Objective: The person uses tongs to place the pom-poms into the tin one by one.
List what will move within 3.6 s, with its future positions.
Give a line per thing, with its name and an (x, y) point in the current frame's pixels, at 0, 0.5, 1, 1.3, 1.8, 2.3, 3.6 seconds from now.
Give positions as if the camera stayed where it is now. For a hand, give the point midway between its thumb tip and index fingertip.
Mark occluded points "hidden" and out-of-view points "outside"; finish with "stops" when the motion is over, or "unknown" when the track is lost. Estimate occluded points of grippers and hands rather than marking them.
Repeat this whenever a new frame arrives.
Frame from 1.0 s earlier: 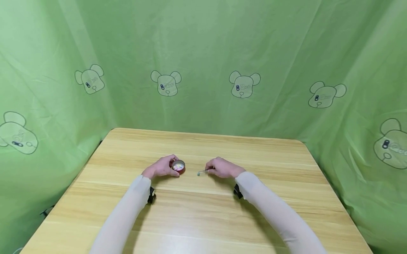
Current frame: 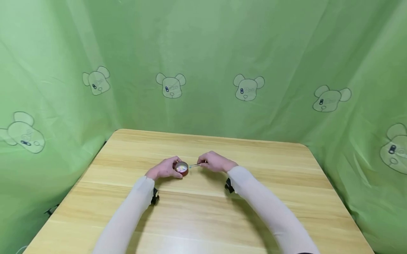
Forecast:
small metal tongs: (196, 165) (192, 164) (192, 164) (191, 165) (198, 164) (221, 164) (237, 173)
right hand: (209, 165) (202, 164) (202, 165) (202, 165) (210, 164) (231, 165) (250, 177)

